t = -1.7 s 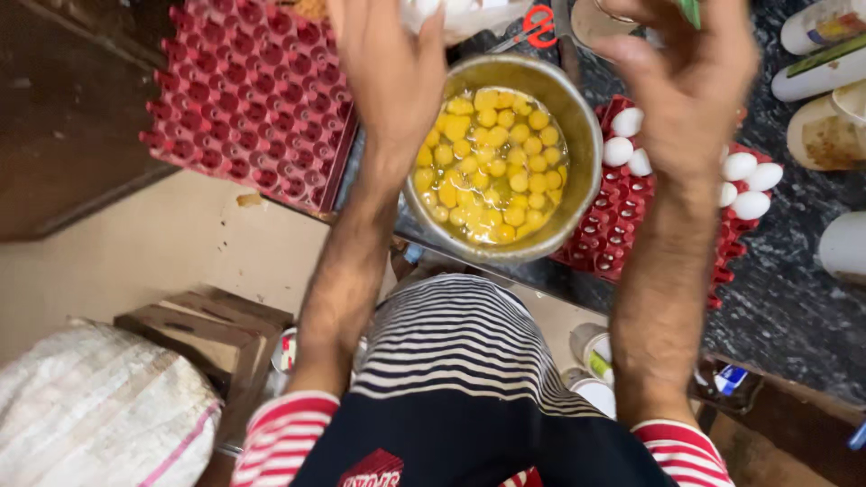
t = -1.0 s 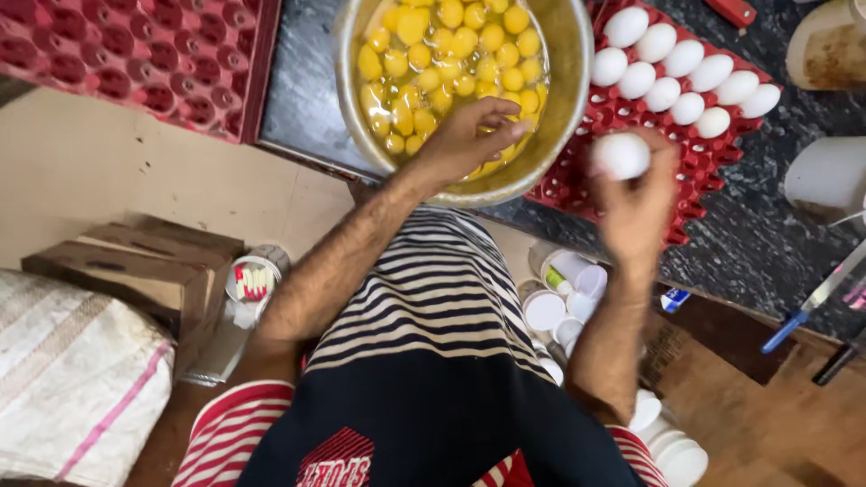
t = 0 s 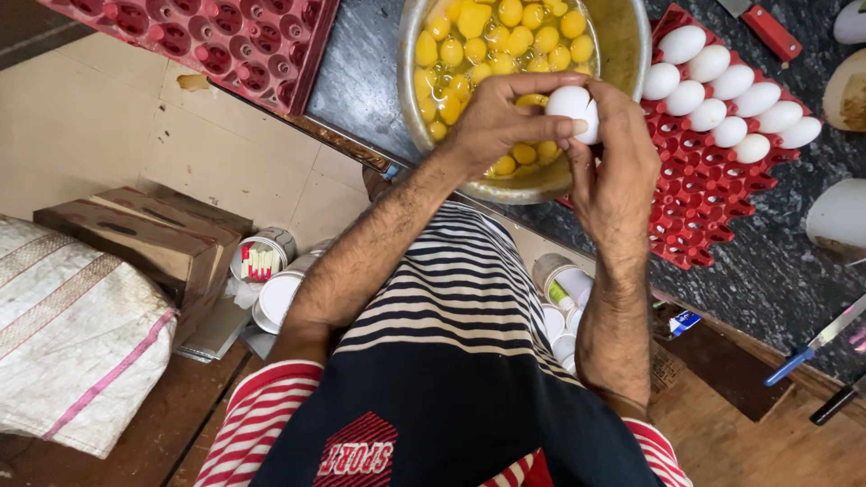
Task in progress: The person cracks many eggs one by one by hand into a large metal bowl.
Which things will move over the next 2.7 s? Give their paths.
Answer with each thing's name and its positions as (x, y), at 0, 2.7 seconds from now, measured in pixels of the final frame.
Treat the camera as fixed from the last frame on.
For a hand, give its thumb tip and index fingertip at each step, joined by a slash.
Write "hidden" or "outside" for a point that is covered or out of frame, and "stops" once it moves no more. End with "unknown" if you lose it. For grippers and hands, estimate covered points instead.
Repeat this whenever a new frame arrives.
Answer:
left hand: (563, 127)/(578, 81) outside
right hand: (562, 131)/(591, 84) outside

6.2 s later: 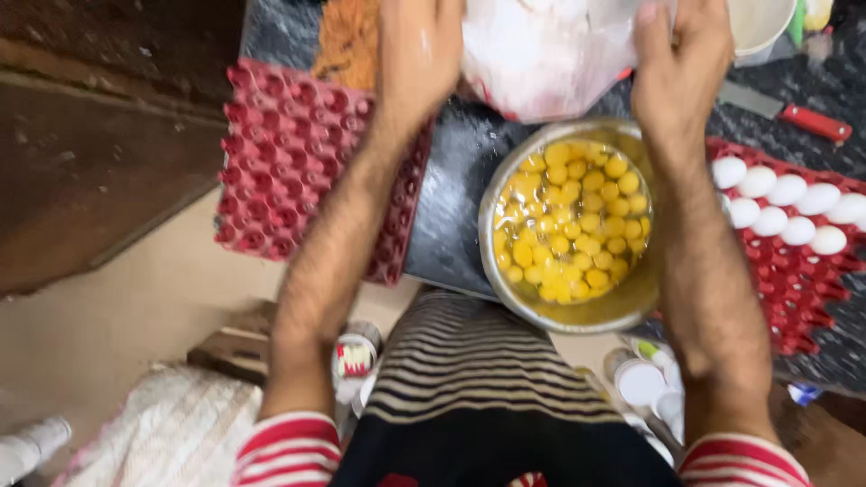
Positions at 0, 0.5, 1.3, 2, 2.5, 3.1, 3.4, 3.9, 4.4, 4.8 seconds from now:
clear plastic bag of eggshells: (544, 51) (595, 56) hidden hidden hidden hidden hidden hidden (488, 106) hidden
white egg: (827, 239) (827, 239) (702, 251) (595, 261) (581, 243) (573, 241) (573, 228) (588, 241) hidden hidden
white egg: (797, 230) (797, 230) (797, 230) (797, 230) (797, 230) (797, 230) (797, 230) (797, 230) (764, 220) (744, 214)
right hand: outside/(659, 23) (658, 79)/outside (796, 218)/(837, 193) (592, 282)/(607, 250) (577, 263)/(587, 233) (584, 261)/(588, 232) (601, 262)/(610, 233) (603, 268)/(621, 233) (776, 180)/(801, 162) (732, 202)/(789, 191)

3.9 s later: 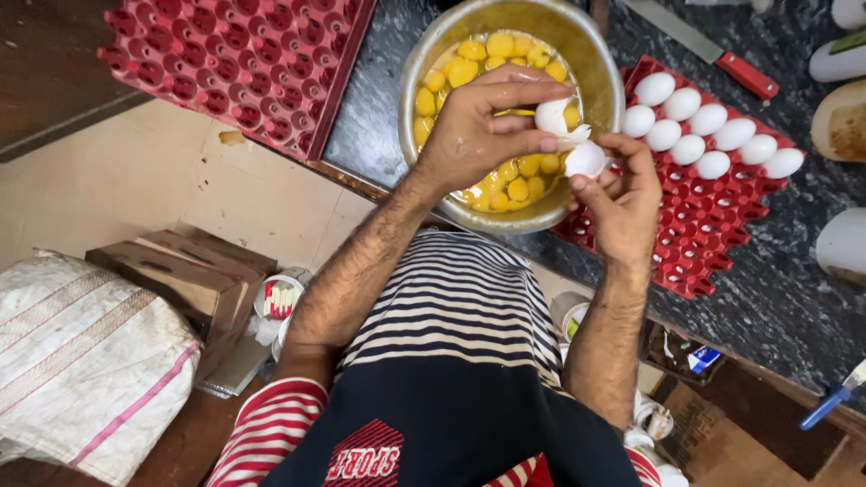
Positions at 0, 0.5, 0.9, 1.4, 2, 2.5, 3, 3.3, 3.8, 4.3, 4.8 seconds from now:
white egg: (712, 165) (716, 162) (719, 160) (610, 191) (572, 157) (576, 141) hidden hidden hidden hidden hidden
white egg: (686, 150) (686, 150) (686, 150) (686, 150) (686, 150) (686, 150) (696, 148) (701, 147) (626, 192) (579, 166) (574, 162)
right hand: (577, 173)/(602, 139) (768, 91)/(798, 69) (711, 150)/(767, 145) (607, 202)/(634, 178) (580, 178)/(592, 139) (588, 172)/(611, 144) (706, 47)/(734, 1) (681, 142)/(720, 141) (617, 197)/(644, 181) (570, 177)/(594, 142) (566, 173)/(588, 140)

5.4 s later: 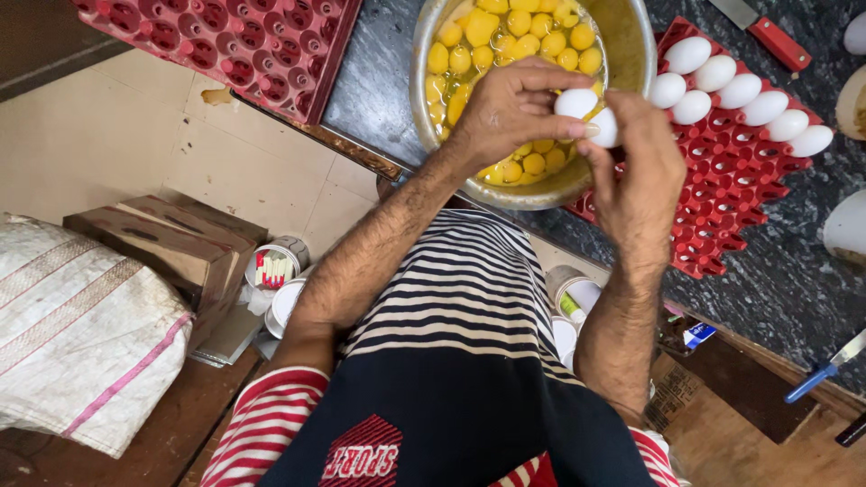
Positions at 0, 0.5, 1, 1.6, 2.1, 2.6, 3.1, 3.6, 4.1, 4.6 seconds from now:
white egg: (690, 107) (690, 107) (690, 107) (625, 171) (593, 130) (593, 109) hidden hidden hidden hidden
white egg: (666, 91) (666, 91) (666, 91) (666, 91) (666, 91) (666, 91) (666, 91) (666, 91) (647, 159) (596, 136)
left hand: (581, 130)/(592, 82) (582, 132)/(595, 75) outside (590, 131)/(591, 141) (586, 143)/(600, 102) (586, 125)/(599, 62) unknown
right hand: (577, 133)/(610, 95) (623, 140)/(630, 114) (774, 53)/(796, 24) (609, 175)/(643, 150) (588, 150)/(622, 112) (608, 134)/(621, 118) (750, 64)/(778, 37) (695, 108)/(738, 85) (634, 162)/(664, 140) (583, 152)/(614, 110)

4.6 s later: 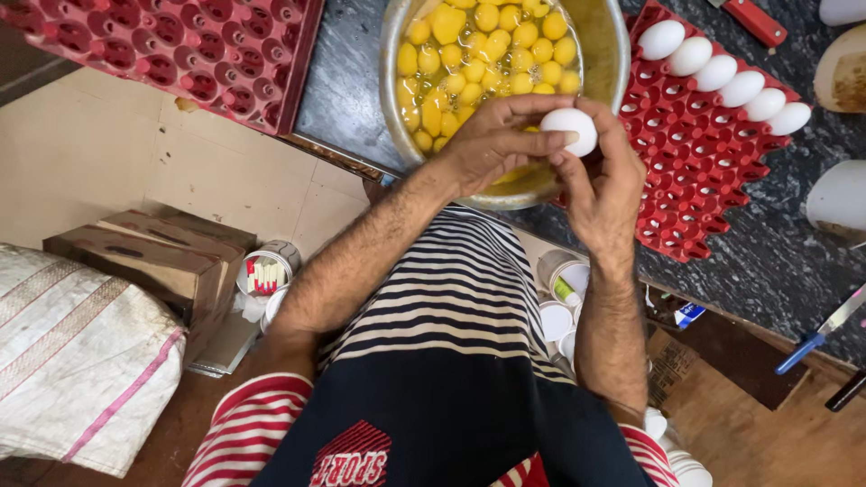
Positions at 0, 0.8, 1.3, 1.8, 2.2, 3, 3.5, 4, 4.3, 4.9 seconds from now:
white egg: (568, 133) (578, 106) (573, 113) hidden hidden hidden hidden hidden hidden hidden
white egg: (660, 39) (660, 39) (660, 39) (660, 39) (693, 34) (571, 116) (567, 102) hidden hidden hidden
white egg: (689, 55) (689, 55) (689, 55) (689, 55) (689, 55) (689, 55) (689, 55) (695, 50) (698, 47) (569, 138)
left hand: (554, 140)/(573, 106) (559, 129)/(563, 76) (554, 135)/(567, 78) unknown
right hand: (555, 150)/(583, 106) (587, 128)/(620, 89) (587, 132)/(620, 93) outside (660, 51)/(663, 26) (569, 134)/(594, 87) (576, 135)/(591, 94) (709, 7)/outside (672, 92)/(692, 24) (560, 151)/(584, 111)

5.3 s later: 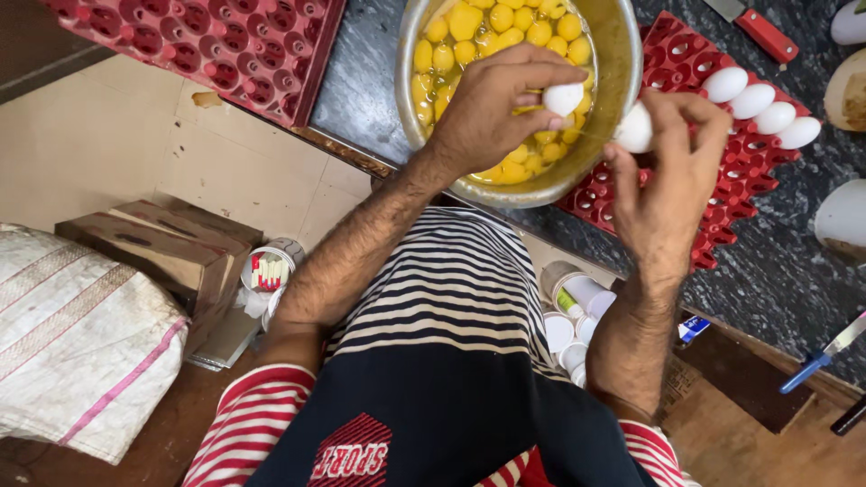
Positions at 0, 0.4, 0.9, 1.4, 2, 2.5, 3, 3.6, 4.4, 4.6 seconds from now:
white egg: (598, 114) (563, 116) (567, 101) (583, 107) hidden hidden hidden hidden hidden hidden
white egg: (724, 85) (724, 85) (724, 85) (724, 85) (724, 85) (742, 76) (570, 156) (596, 104) hidden hidden
left hand: (559, 127)/(575, 78) (557, 117)/(576, 73) (547, 93)/(564, 42) (562, 117)/(576, 68) outside (581, 135)/(587, 107) (572, 123)/(583, 134) (585, 109)/(604, 68) outside outside
right hand: (604, 144)/(640, 99) (565, 151)/(584, 110) (566, 141)/(584, 104) (596, 125)/(620, 109) (819, 35)/outside (718, 109)/(714, 66) (561, 161)/(585, 125) (598, 131)/(618, 93) outside (757, 106)/(773, 44)

